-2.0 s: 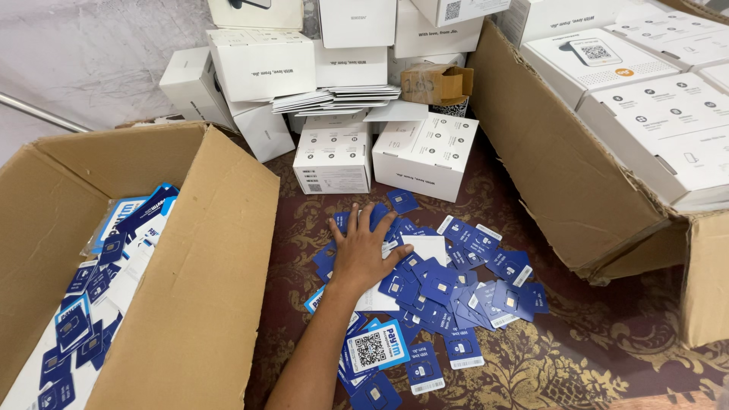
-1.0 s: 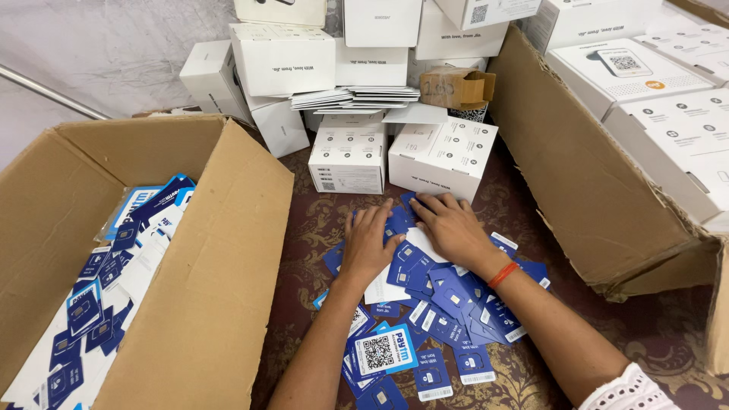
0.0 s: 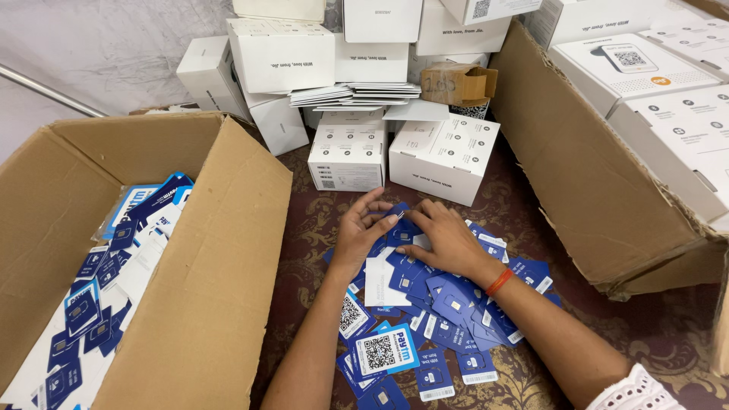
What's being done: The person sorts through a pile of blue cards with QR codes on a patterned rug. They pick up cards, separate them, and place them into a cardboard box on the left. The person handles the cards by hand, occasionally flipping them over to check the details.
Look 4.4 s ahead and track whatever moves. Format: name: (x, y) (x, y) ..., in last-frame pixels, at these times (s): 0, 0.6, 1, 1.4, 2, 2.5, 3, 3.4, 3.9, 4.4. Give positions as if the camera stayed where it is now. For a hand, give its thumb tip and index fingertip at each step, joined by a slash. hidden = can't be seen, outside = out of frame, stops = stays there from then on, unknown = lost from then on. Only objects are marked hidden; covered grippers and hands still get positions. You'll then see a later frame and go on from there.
left hand: (394, 218)/(383, 189) (396, 217)/(395, 194) (397, 215)/(410, 216) (394, 212)/(415, 229) (390, 209)/(410, 227) (392, 208)/(407, 226) (392, 213)/(403, 217) (396, 215)/(404, 220) (392, 209)/(397, 209) (415, 236)/(418, 218)
right hand: (398, 253)/(407, 214) (416, 219)/(414, 212) (427, 215)/(419, 208) (416, 225)/(407, 209) (415, 227)/(412, 199) (413, 235)/(398, 217) (415, 232)/(405, 201) (415, 231)/(406, 195) (412, 232)/(418, 222) (416, 223)/(422, 214)

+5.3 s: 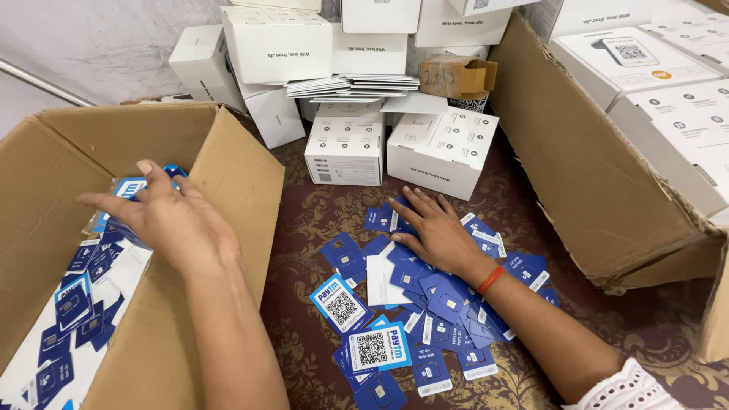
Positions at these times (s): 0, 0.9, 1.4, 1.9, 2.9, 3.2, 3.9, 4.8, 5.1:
bunch of blue cards with a white card: hidden (399, 220) (410, 223) (413, 220) (411, 215) (379, 187) (142, 188) hidden hidden
left hand: (149, 169)/(85, 193) (396, 233)/(384, 210) (414, 219)/(406, 206) (412, 214)/(401, 209) (407, 215)/(402, 203) (377, 186)/(369, 173) (137, 190)/(89, 212) (409, 222)/(405, 192) (407, 234)/(394, 203)
right hand: (394, 237)/(393, 200) (413, 229)/(420, 211) (422, 214)/(430, 214) (423, 211)/(428, 209) (419, 215)/(420, 199) (424, 204)/(418, 193) (399, 234)/(418, 211) (415, 223)/(428, 209) (430, 235)/(419, 211)

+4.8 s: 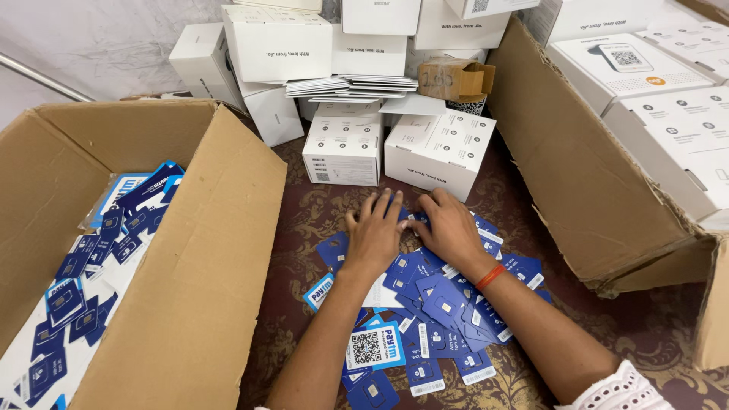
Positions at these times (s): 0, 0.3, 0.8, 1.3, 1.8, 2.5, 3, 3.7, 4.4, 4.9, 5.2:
stack of blue SIM cards: hidden (395, 219) (384, 224) (387, 217) (400, 216) (389, 208) (361, 198) (404, 214) stops
left hand: (404, 221)/(400, 191) (402, 232)/(389, 202) (405, 236)/(377, 215) (392, 218)/(382, 203) (386, 207)/(389, 198) (390, 208)/(390, 188) (362, 198)/(359, 184) (398, 218)/(397, 198) (398, 213)/(403, 198) (392, 209)/(394, 207) (394, 215)/(397, 212)
right hand: (410, 221)/(423, 209) (425, 234)/(414, 210) (415, 242)/(407, 212) (414, 234)/(417, 208) (416, 212)/(419, 210) (408, 228)/(410, 216) (399, 291)/(386, 250) (415, 218)/(419, 207) (404, 224)/(409, 194) (399, 240)/(403, 185) (403, 238)/(403, 187)

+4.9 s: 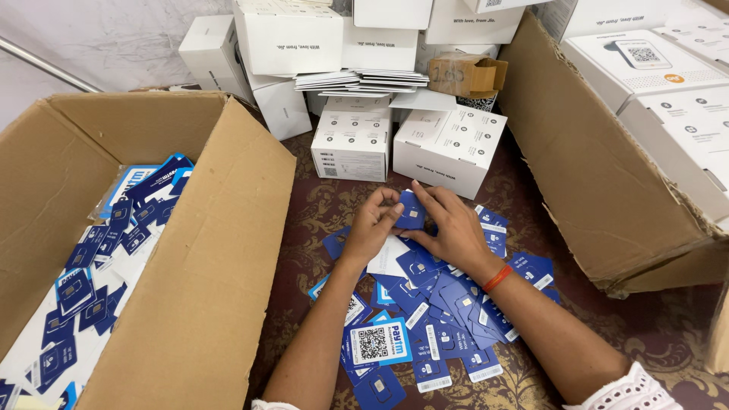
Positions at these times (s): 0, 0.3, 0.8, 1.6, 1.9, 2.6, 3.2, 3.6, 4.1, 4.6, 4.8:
stack of blue SIM cards: (411, 211) (412, 211) (412, 215) (384, 193) (386, 193) (404, 206) (415, 214) (416, 215) (406, 200) (188, 138) (178, 152)
left hand: (401, 204)/(403, 202) (404, 210)/(406, 208) (412, 232)/(411, 200) (396, 210)/(388, 179) (399, 212)/(391, 181) (416, 230)/(410, 192) (422, 238)/(421, 197) (419, 238)/(423, 199) (414, 220)/(413, 179) (211, 162)/(155, 115) (198, 172)/(142, 132)
right hand: (407, 236)/(414, 180) (412, 233)/(414, 183) (411, 241)/(407, 193) (404, 252)/(416, 217) (407, 247)/(417, 225) (432, 203)/(433, 200) (418, 213)/(416, 206) (414, 219)/(418, 205) (419, 215)/(414, 199) (393, 285)/(386, 229) (388, 283)/(386, 231)

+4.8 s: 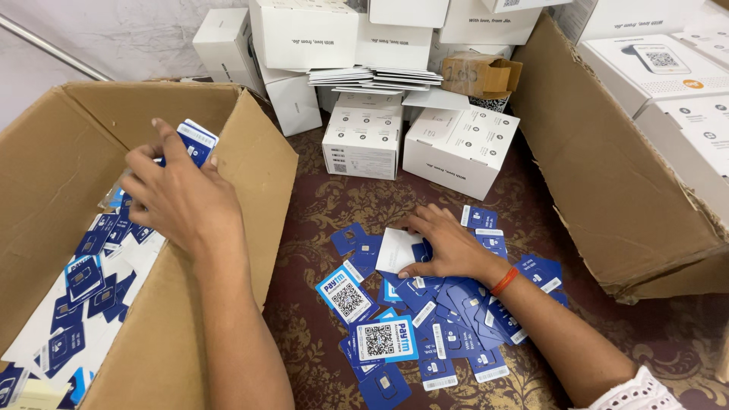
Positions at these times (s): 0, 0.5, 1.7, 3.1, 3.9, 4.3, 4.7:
white QR code card: (398, 251) (396, 243) (415, 218) (415, 210) (353, 139) hidden hidden
left hand: (213, 164)/(159, 122) (192, 160)/(143, 127) (411, 218)/(409, 190) (391, 204)/(396, 198) (335, 159)/(341, 149) (255, 148)/(199, 139) (445, 288)/(428, 226)
right hand: (399, 281)/(398, 228) (400, 268)/(396, 231) (419, 235)/(417, 199) (432, 222)/(432, 218) (431, 211)/(433, 197) (427, 215)/(428, 204) (437, 209)/(430, 199)

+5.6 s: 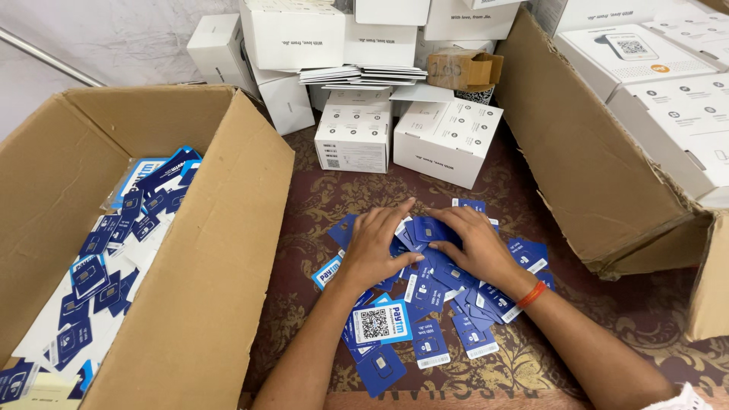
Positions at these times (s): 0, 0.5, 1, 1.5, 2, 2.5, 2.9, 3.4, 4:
stack of blue SIM cards: (423, 232) (427, 227) (426, 225) (431, 230) (427, 230) (428, 233) (286, 155) (167, 165) hidden
left hand: (421, 261)/(410, 199) (436, 253)/(414, 193) (439, 247)/(420, 204) (443, 263)/(428, 209) (431, 254)/(424, 208) (432, 256)/(428, 208) (308, 167)/(261, 133) (199, 178)/(112, 162) (241, 178)/(199, 149)
right hand: (432, 247)/(432, 213) (435, 236)/(431, 207) (441, 229)/(427, 215) (446, 227)/(427, 216) (438, 236)/(421, 221) (437, 241)/(422, 223) (411, 273)/(402, 237) (407, 275)/(400, 248) (409, 276)/(402, 250)

